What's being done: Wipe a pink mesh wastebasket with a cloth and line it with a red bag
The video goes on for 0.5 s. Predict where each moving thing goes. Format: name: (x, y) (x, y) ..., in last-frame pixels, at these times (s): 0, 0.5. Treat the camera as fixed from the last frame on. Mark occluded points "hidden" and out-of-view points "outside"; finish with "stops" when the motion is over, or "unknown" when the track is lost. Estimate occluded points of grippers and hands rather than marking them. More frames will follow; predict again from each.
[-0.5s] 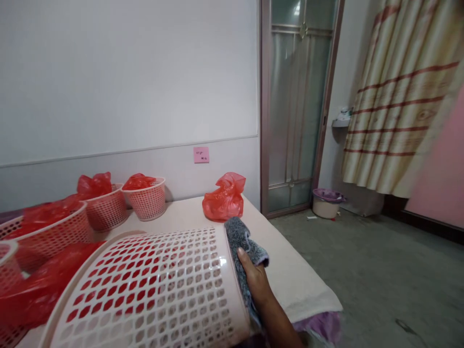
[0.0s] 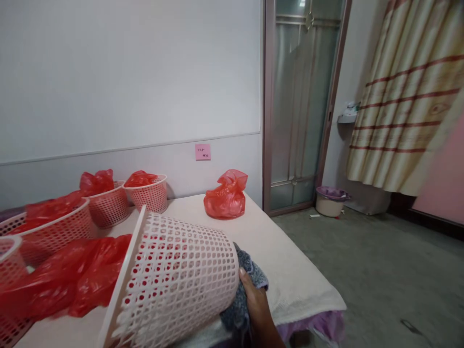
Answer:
pink mesh wastebasket: (173, 278) (177, 260)

